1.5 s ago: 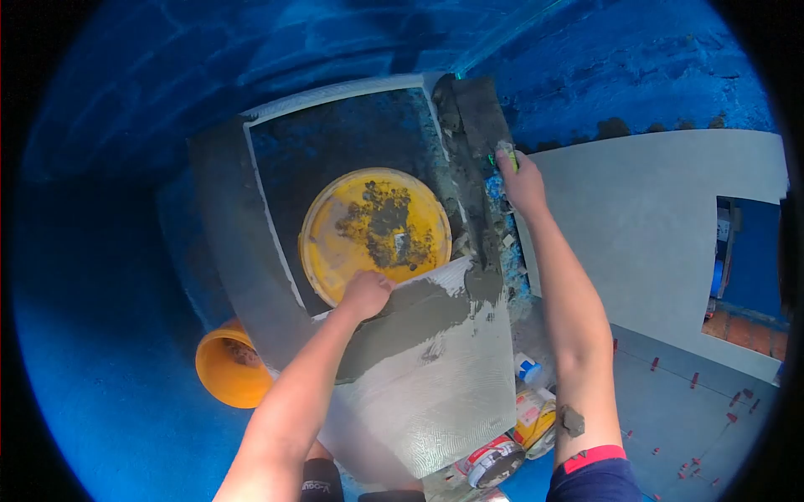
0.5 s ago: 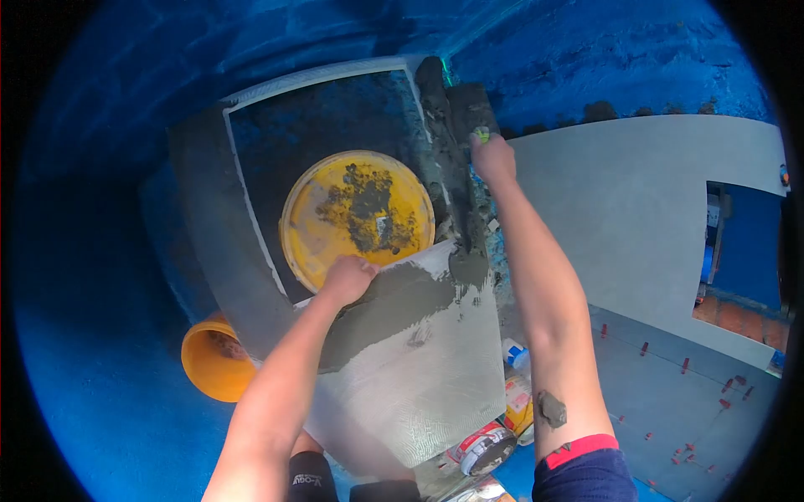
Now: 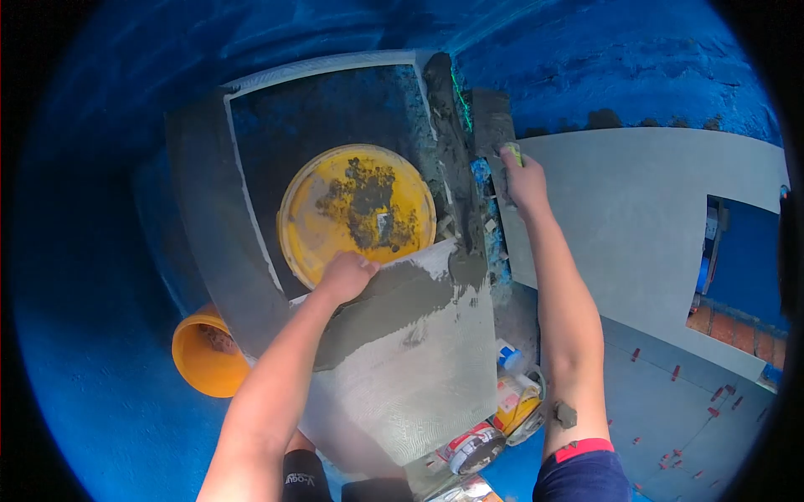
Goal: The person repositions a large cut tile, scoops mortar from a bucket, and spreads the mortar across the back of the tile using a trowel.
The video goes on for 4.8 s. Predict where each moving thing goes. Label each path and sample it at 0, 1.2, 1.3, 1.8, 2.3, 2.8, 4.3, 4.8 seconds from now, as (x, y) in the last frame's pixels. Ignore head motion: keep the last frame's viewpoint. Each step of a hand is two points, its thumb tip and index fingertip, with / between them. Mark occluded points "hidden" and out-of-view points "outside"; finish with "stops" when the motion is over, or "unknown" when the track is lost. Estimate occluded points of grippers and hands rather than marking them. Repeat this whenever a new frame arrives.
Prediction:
trowel with green handle: (496, 125) (470, 92) (457, 95) (470, 94) (460, 67) (440, 56) (435, 126) (454, 153)
right hand: (502, 153)/(507, 164) (500, 112)/(492, 124) (493, 110)/(487, 120) (487, 111)/(488, 120) (503, 73)/(497, 75) (468, 55)/(471, 65) (474, 128)/(474, 140) (498, 164)/(480, 176)

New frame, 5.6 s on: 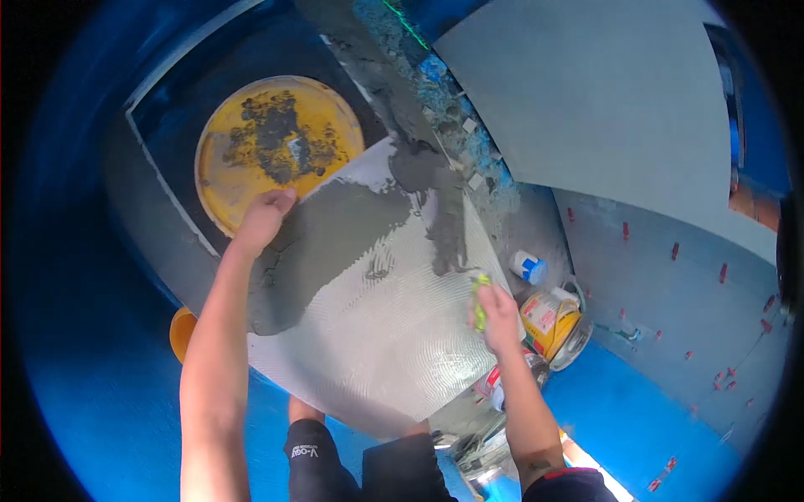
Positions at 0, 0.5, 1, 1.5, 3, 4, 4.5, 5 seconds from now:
large grey tile with rectangular cutout: (342, 248) (344, 251) (396, 283) (442, 318) (408, 305) (348, 274) (371, 287) (386, 300)
trowel with green handle: (452, 245) (509, 268) (542, 411) (526, 385) (533, 388) (535, 389) (526, 388) (504, 377)
left hand: (292, 192)/(292, 202) (293, 191)/(289, 204) (348, 358)/(332, 346) (411, 431)/(400, 428) (397, 429)/(385, 428) (356, 416)/(339, 411) (369, 415)/(349, 413) (376, 415)/(354, 418)
right hand: (483, 286)/(472, 288) (517, 297)/(520, 295) (533, 434)/(523, 438) (523, 391)/(520, 392) (533, 405)/(525, 409) (517, 426)/(515, 421) (527, 398)/(526, 399) (507, 380)/(506, 383)

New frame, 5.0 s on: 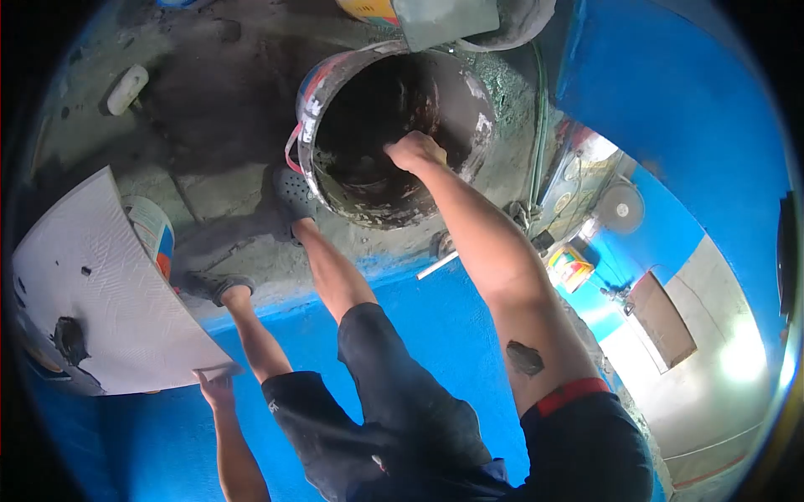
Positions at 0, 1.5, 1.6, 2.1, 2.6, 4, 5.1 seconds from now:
large grey tile with rectangular cutout: (82, 307) (75, 304) (75, 317) (78, 334) (77, 326) (75, 306) (71, 309)
trowel with green handle: (381, 144) (151, 379) (138, 363) (127, 382) (99, 367) (71, 344) hidden
left hand: (193, 371)/(210, 365) (185, 382)/(196, 368) (180, 385)/(187, 372) (172, 385)/(172, 367) (173, 383)/(174, 366) (171, 379)/(177, 360) (169, 387)/(175, 366)
right hand: (386, 147)/(406, 147) (191, 418)/(177, 390) (178, 395)/(171, 371) (142, 399)/(160, 402) (126, 395)/(119, 376) (88, 366)/(76, 341) unknown

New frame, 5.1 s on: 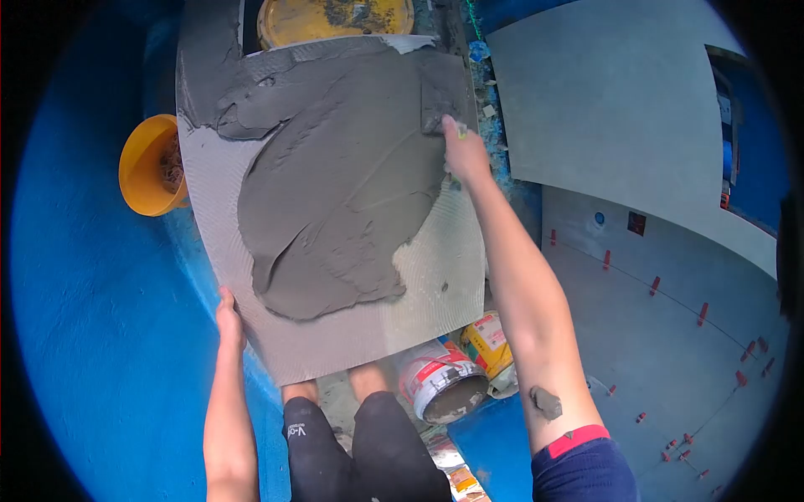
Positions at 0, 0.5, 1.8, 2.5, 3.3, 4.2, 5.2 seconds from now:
large grey tile with rectangular cutout: (333, 138) (336, 137) (332, 136) (329, 135) (321, 139) (302, 163) (306, 146)
trowel with green handle: (442, 103) (474, 113) (380, 86) (416, 85) (365, 120) (241, 190) (256, 126)
right hand: (443, 121)/(449, 143) (474, 141)/(485, 151) (396, 104)/(390, 120) (438, 97)/(427, 116) (387, 135)/(404, 139) (283, 206)/(299, 178) (294, 146)/(323, 125)

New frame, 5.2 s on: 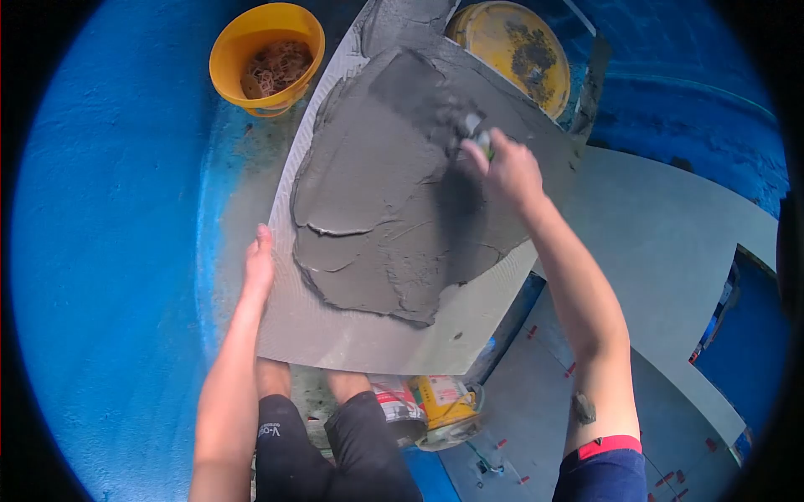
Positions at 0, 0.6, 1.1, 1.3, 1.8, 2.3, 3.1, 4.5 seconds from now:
large grey tile with rectangular cutout: (433, 151) (423, 146) (418, 151) (417, 147) (419, 147) (399, 148) (403, 156) (430, 188)
trowel with green handle: (436, 107) (503, 89) (263, 179) (309, 144) (262, 120) (324, 235) (346, 259) (443, 320)
left hand: (262, 227)/(268, 233) (262, 225)/(276, 246) (263, 227)/(276, 248) (262, 228)/(278, 241) (262, 228)/(273, 233) (250, 230)/(275, 240) (260, 249)/(279, 253) (262, 240)/(277, 242)
right hand: (464, 153)/(489, 153) (521, 127)/(527, 132) (313, 191)/(339, 202) (359, 166)/(383, 180) (313, 117)/(341, 125) (378, 240)/(403, 235) (390, 292)/(409, 287) (420, 356)/(431, 363)

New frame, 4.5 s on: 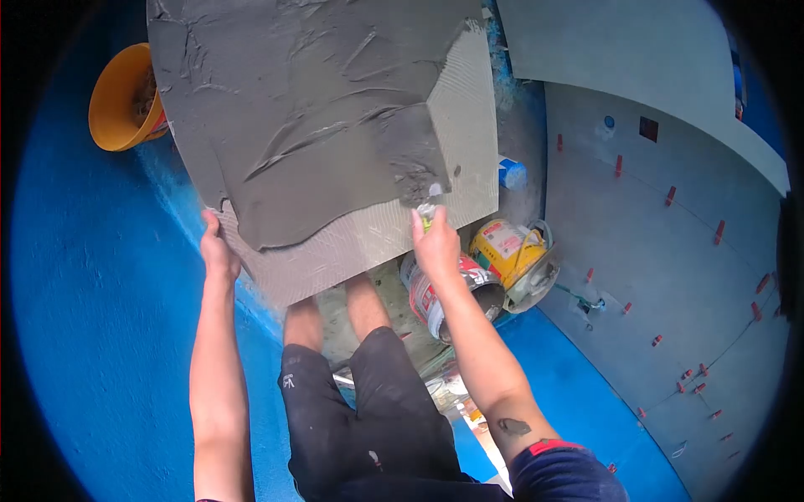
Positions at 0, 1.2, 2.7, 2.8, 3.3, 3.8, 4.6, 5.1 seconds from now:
large grey tile with rectangular cutout: (320, 56) (328, 49) (326, 53) (327, 53) (325, 45) (325, 40) (323, 36) (310, 69)
trowel with green handle: (417, 163) (512, 124) (423, 132) (416, 169) outside (366, 196) (507, 52) (323, 82)
left hand: (207, 212)/(227, 203) (202, 215)/(217, 209) (205, 215)/(217, 213) (204, 216)/(216, 214) (204, 216)/(213, 214) (206, 213)/(221, 207) (205, 213)/(221, 207) (207, 212)/(226, 203)
right hand: (414, 214)/(435, 215) (509, 164)/(520, 170) (470, 134)/(484, 137) (460, 169)/(477, 165) (474, 8)/(484, 17) (412, 207)/(427, 188) (511, 75)/(518, 89) (370, 69)/(382, 86)

